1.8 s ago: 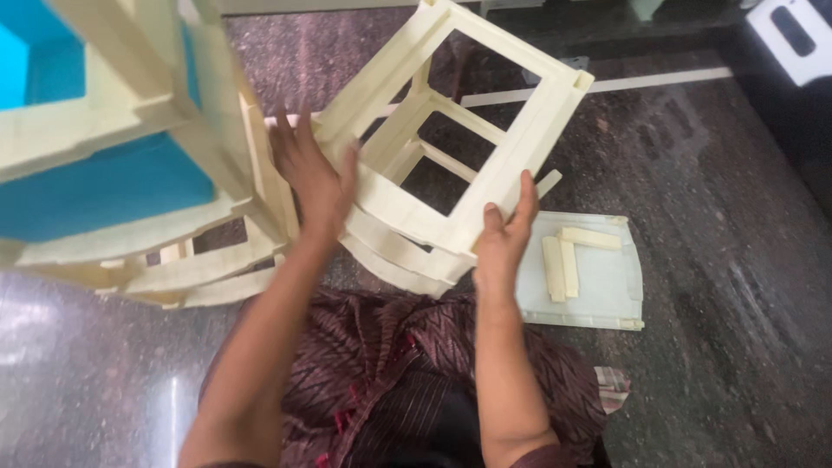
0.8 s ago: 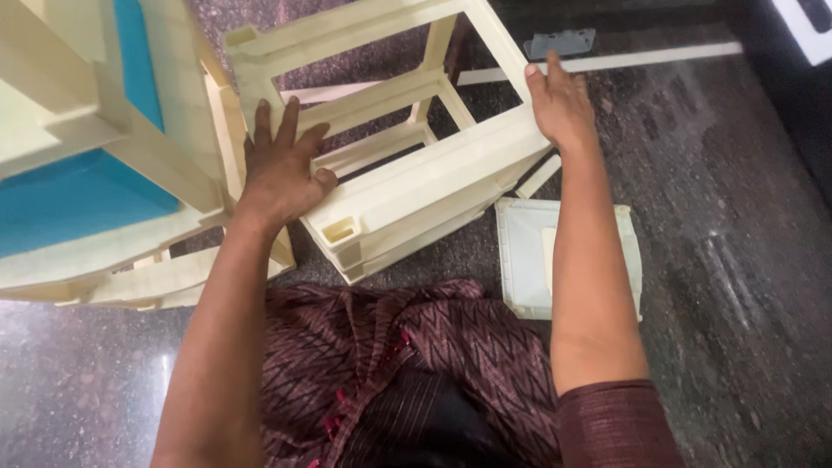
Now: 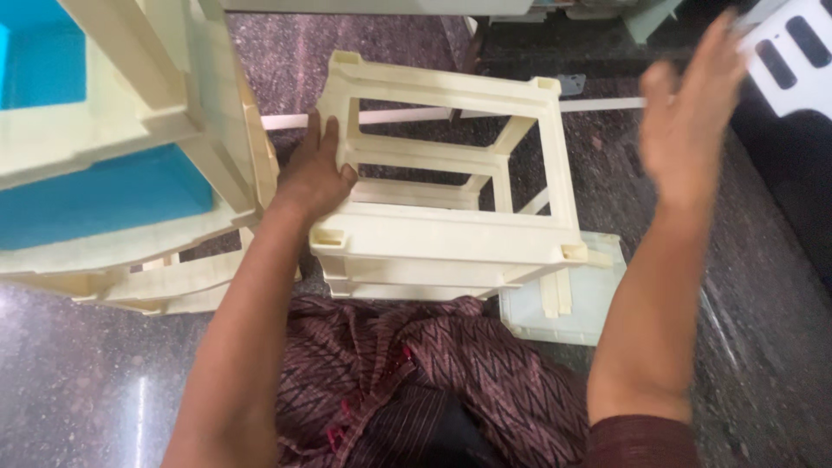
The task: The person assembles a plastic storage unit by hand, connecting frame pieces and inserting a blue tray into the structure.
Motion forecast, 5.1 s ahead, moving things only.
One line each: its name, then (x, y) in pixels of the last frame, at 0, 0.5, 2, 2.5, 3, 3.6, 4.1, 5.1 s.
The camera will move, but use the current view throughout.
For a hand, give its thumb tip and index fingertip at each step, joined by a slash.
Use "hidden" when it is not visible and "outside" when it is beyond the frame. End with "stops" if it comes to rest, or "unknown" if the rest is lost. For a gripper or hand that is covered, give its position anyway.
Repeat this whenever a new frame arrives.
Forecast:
cream plastic rack frame: (442, 182) (432, 177) (409, 153) (381, 155) (395, 192) (423, 182) (429, 171) (418, 174)
cream plastic post: (550, 295) (550, 295) (550, 295) (550, 295) (550, 295) (555, 274) (549, 277) (622, 189)
left hand: (351, 168)/(329, 115) (352, 172)/(330, 120) (335, 168)/(336, 167) (395, 201)/(370, 191) (394, 255)/(386, 208) (393, 234)/(402, 214) (403, 260)/(417, 213) (396, 264)/(405, 233)
right hand: (650, 72)/(718, 33) (515, 69)/(540, 62) (339, 269)/(389, 214) (398, 236)/(430, 199) (484, 235)/(498, 200) (551, 292)/(559, 290) (540, 294)/(553, 290) (581, 192)/(603, 172)

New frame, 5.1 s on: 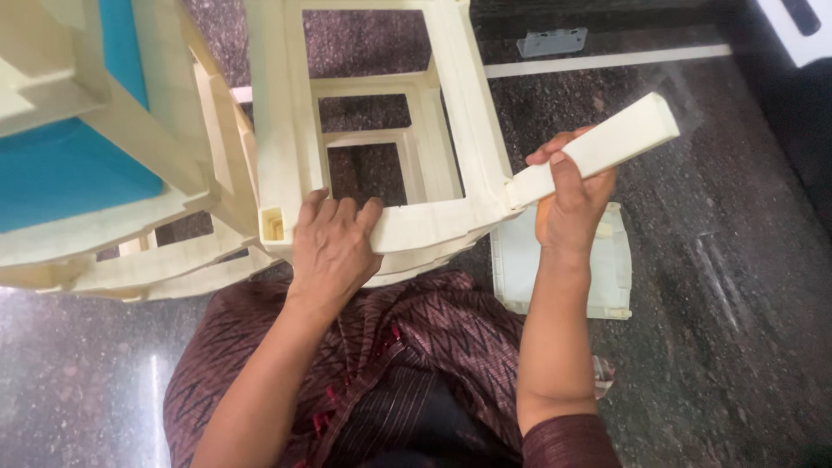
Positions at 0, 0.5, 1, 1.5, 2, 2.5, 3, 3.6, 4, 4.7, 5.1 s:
cream plastic rack frame: (383, 143) (378, 154) (383, 165) (397, 154) (385, 161) (339, 158) (375, 133) (371, 138) (375, 144) (380, 146) (396, 147)
cream plastic post: (595, 149) (575, 149) (560, 145) stops
cream plastic post: (555, 255) (555, 255) (555, 255) (559, 248) (653, 205) (305, 272) (204, 145) (239, 139) (240, 163) (256, 152) (249, 166)
left hand: (366, 240)/(373, 207) (366, 235)/(375, 207) (361, 228)/(368, 208) (371, 227)/(381, 197) (381, 233)/(383, 185) (327, 298)/(261, 206) (250, 141)/(225, 111) (280, 142)/(257, 118) (288, 163)/(274, 149) (311, 180)/(293, 154) (308, 196)/(303, 179)
right hand: (554, 155)/(577, 133) (527, 164)/(535, 158) (605, 221)/(618, 213) (545, 267)/(570, 255) (608, 247)/(614, 225) (367, 296)/(365, 243) (379, 203)/(380, 200) (379, 207)/(377, 201) (382, 206)/(380, 202) (464, 215)/(465, 203) (576, 229)/(588, 215)

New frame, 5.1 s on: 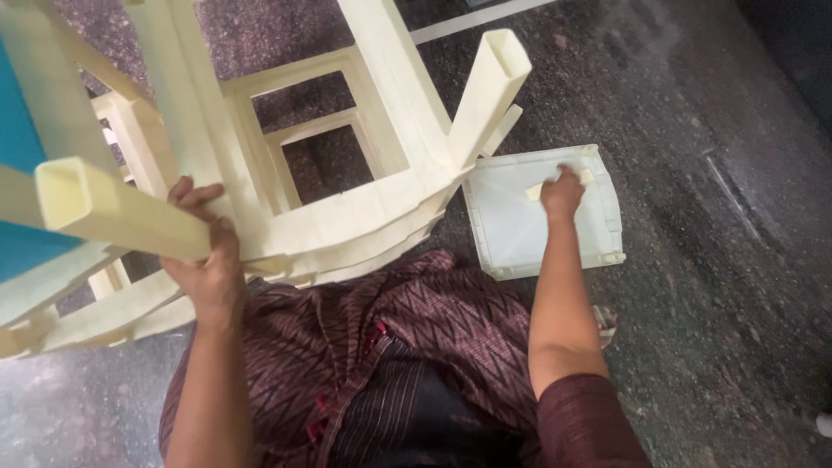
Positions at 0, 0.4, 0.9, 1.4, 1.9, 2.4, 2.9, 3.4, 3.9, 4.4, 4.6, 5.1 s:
cream plastic rack frame: (312, 143) (345, 149) (336, 123) (332, 110) (337, 143) (304, 138) (307, 146) (303, 145) (311, 153) (305, 152) (309, 153) (290, 157)
cream plastic post: (487, 97) (487, 97) (487, 97) (353, 177) (166, 224) (104, 187) (94, 170) (113, 173) (119, 174) (124, 177) (124, 179) (107, 186)
cream plastic post: (123, 212) (99, 186) (56, 21) stops
cream plastic post: (559, 185) (573, 189) (572, 186) (562, 183) (605, 154) (601, 131) (537, 122) (547, 137) (536, 136) (529, 144) (544, 139) (530, 130)
left hand: (225, 219)/(213, 203) (216, 210)/(201, 200) (367, 235)/(279, 171) (392, 207)/(373, 173) (250, 254)/(246, 196) (194, 219)/(175, 194) (189, 214)/(177, 188) (193, 212)/(171, 186) (195, 220)/(170, 192) (197, 219)/(176, 192) (196, 219)/(173, 192) (191, 221)/(165, 194)
right hand: (551, 179)/(561, 160) (523, 208)/(532, 189) (531, 199)/(548, 184) (541, 206)/(561, 196) (569, 162)/(581, 147) (535, 154)/(551, 107) (464, 183)/(469, 160) (475, 183)/(476, 162) (465, 199)/(468, 179) (495, 162)/(519, 126) (523, 124)/(541, 114) (487, 120)/(504, 122)

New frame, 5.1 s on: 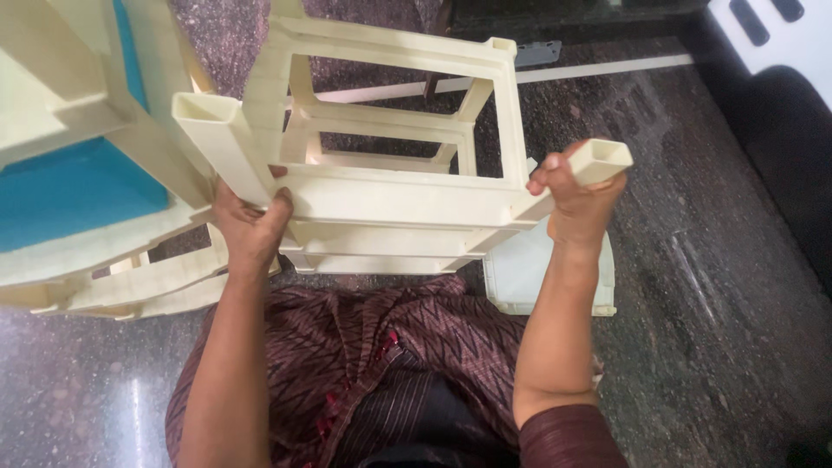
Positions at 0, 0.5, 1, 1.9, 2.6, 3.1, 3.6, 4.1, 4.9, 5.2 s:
cream plastic rack frame: (390, 153) (401, 148) (443, 110) (406, 123) (397, 118) (400, 124) (392, 128) (388, 136) (383, 162) (388, 165)
cream plastic post: (227, 149) (213, 114) outside stops
cream plastic post: (578, 172) (583, 166) (439, 140) (395, 155) (354, 155) (303, 149) (298, 157) (303, 157) (277, 146) (285, 148)
cream plastic post: (545, 170) (545, 170) (545, 170) (528, 178) (518, 171) (637, 151) (579, 119) (550, 126) (550, 108) (550, 108)
left hand: (283, 194)/(267, 167) (284, 171)/(244, 137) (422, 213)/(371, 161) (380, 232)/(344, 201) (352, 222)/(322, 189) (341, 210)/(310, 168) (341, 211)/(318, 170) (343, 208)/(318, 160) (330, 207)/(297, 168) (329, 207)/(289, 162)
right hand: (560, 152)/(573, 156) (549, 162)/(564, 155) (401, 161)/(418, 122) (500, 204)/(510, 188) (498, 191)/(503, 181) (664, 132)/(676, 132) (605, 68)/(615, 63) (565, 78)/(568, 79) (571, 278)/(591, 280) (569, 296)/(566, 303)

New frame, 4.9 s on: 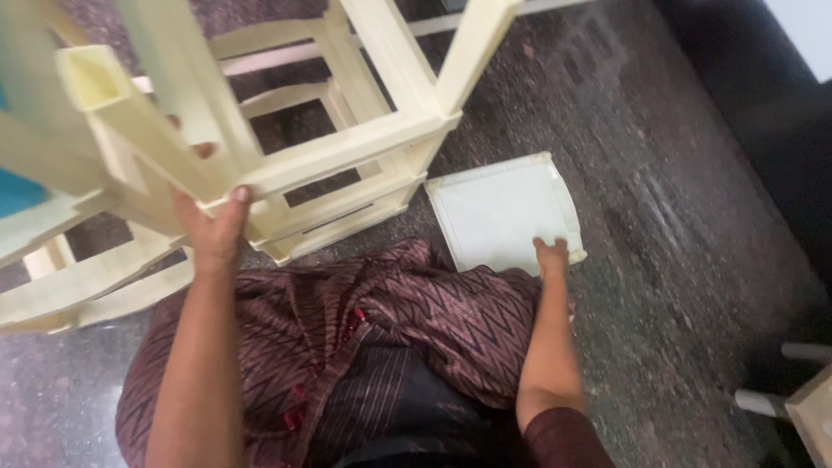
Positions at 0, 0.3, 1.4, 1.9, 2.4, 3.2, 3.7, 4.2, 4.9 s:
cream plastic rack frame: (306, 130) (313, 133) (286, 103) (352, 112) (336, 155) (349, 170) (339, 176) (347, 175) (355, 190)
cream plastic post: outside outside outside outside (172, 39) (218, 103) (232, 120) (228, 118) hidden
cream plastic post: (140, 124) (161, 122) (241, 167) (527, 140) stops
white plastic top panel: (504, 216) (507, 220) (644, 136) (661, 143) (519, 44) outside outside outside outside
left hand: (248, 189)/(202, 147) (247, 190)/(190, 142) (329, 187)/(277, 157) (363, 178)/(362, 151) (229, 116)/(172, 63) (265, 175)/(210, 138) (264, 178)/(215, 140) (265, 178)/(197, 134) (205, 79)/outside
right hand: (531, 230)/(551, 230) (531, 248)/(530, 256) (614, 243)/(675, 209) (623, 231)/(704, 217) (568, 174)/(578, 161) (492, 78)/(459, 59) (456, 57)/(412, 41) (450, 52)/(407, 35) (598, 120)/(649, 66)

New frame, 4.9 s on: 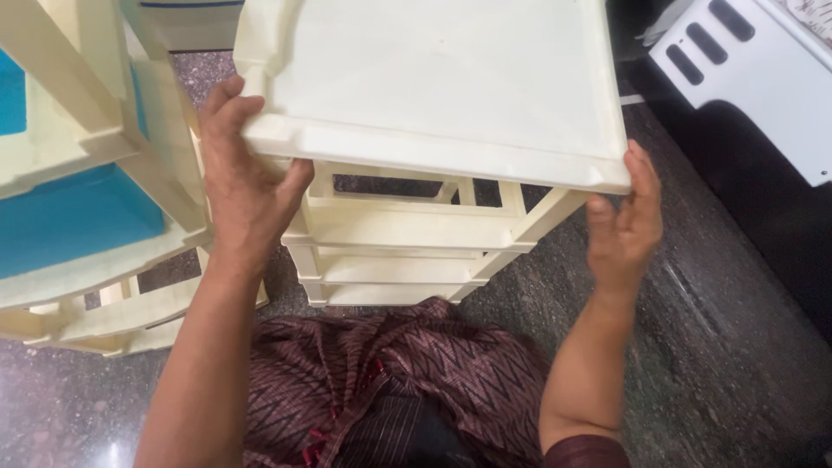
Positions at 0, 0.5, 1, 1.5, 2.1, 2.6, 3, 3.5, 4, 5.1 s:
cream plastic rack frame: (403, 241) (416, 232) (411, 245) (402, 248) (396, 217) (442, 242) (390, 247) (380, 242) (377, 221) (407, 223)
cream plastic post: (549, 214) (549, 214) (549, 214) (549, 214) (519, 216) hidden hidden hidden hidden hidden
white plastic top panel: (435, 72) (434, 61) (443, 85) (439, 83) (448, 73) (403, 71) (385, 59) (370, 69) (424, 59) (387, 68)
left hand: (300, 158)/(258, 108) (311, 161)/(265, 112) (323, 172)/(273, 116) (318, 183)/(278, 128) (347, 190)/(283, 131) (358, 203)/(382, 169) (271, 176)/(305, 152) (252, 173)/(287, 147) (245, 110)/(252, 40) (331, 182)/(309, 150)
right hand: (594, 193)/(629, 155) (627, 168)/(625, 143) (626, 174)/(625, 159) (621, 178)/(611, 166) (500, 209)/(513, 197) (368, 262)/(365, 249) (575, 178)/(587, 123) (550, 176)/(532, 149) (491, 211)/(486, 181) (580, 118)/(560, 93)

